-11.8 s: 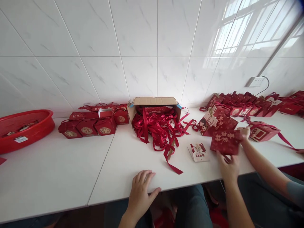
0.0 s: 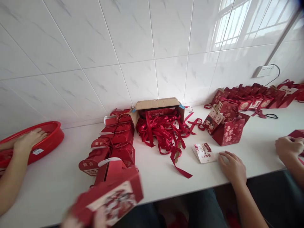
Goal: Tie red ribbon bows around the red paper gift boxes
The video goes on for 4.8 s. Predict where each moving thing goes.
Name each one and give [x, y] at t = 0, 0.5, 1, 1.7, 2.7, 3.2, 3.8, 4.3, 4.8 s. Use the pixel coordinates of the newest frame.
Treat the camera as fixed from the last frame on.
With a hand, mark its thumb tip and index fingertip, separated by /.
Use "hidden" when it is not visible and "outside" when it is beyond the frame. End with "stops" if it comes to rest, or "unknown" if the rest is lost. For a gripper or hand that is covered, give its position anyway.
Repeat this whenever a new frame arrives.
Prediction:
red gift box with couple illustration: hidden [155, 179] [156, 183] [154, 186] [155, 187] [152, 175] [146, 175] stops
gold handle strap: hidden hidden hidden hidden hidden [167, 136] [185, 169] [208, 222] [208, 215]
right hand: [220, 156]/[220, 153] [221, 156]/[222, 151] [184, 145]/[180, 142] [176, 125]/[170, 118] [159, 139]/[161, 137] [174, 140]/[172, 139] [181, 197]/[182, 193] [180, 226]/[180, 226] [177, 211]/[178, 211]

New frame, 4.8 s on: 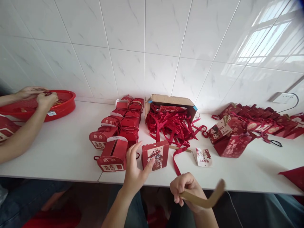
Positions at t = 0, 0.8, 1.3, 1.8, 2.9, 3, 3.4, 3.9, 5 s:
red gift box with couple illustration: [155, 156] [160, 168] [166, 173] [166, 184] [163, 189] [163, 189] [162, 189] [163, 185] [162, 185]
gold handle strap: [205, 201] [157, 185] [155, 177] [149, 173] [149, 187] [149, 187] [149, 188] [150, 191] [149, 193]
left hand: [152, 159]/[144, 144] [157, 161]/[159, 160] [158, 172]/[162, 171] [144, 177]/[145, 174] [153, 180]/[156, 179] [154, 180]/[156, 181] [153, 181]/[156, 182] [155, 187]/[158, 190] [154, 189]/[157, 193]
right hand: [178, 192]/[178, 193] [166, 167]/[163, 166] [167, 170]/[171, 162] [167, 178]/[171, 178] [161, 193]/[166, 189] [161, 193]/[166, 189] [161, 194]/[167, 190] stops

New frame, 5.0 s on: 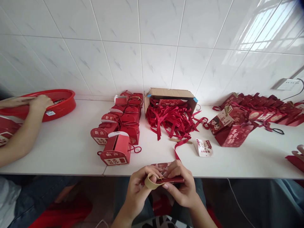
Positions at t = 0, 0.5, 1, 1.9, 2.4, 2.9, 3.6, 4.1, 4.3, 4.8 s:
red gift box with couple illustration: [163, 175] [161, 176] [161, 175] [161, 171] [168, 166] [171, 164] [237, 128] [229, 127] stops
gold handle strap: [151, 183] [154, 190] [155, 190] [154, 182] [156, 175] [166, 155] [209, 131] [232, 118] stops
left hand: [156, 179]/[159, 182] [160, 189]/[160, 187] [159, 189]/[163, 186] [157, 179]/[162, 172] [158, 174]/[162, 177] [163, 168]/[157, 152] [163, 165]/[164, 159] [163, 165]/[165, 158] [150, 167]/[151, 158] [126, 156]/[92, 154]
right hand: [165, 185]/[169, 181] [167, 188]/[170, 183] [166, 189]/[170, 183] [162, 180]/[164, 179] [163, 176]/[166, 175] [173, 175]/[177, 160] [220, 132]/[238, 135] [218, 154]/[222, 150] [218, 156]/[223, 152] [219, 156]/[223, 153]

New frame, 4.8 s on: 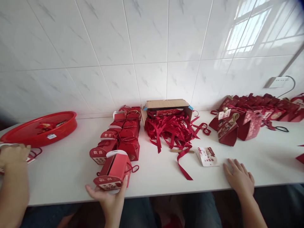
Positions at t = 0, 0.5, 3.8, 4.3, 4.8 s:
red arched gift box with cord loops: [113, 172] [159, 163] [165, 152] stops
left hand: [126, 175]/[92, 177] [156, 176]/[148, 161] unknown
right hand: [225, 164]/[230, 159] [227, 163]/[229, 159] [185, 171]/[182, 171] stops

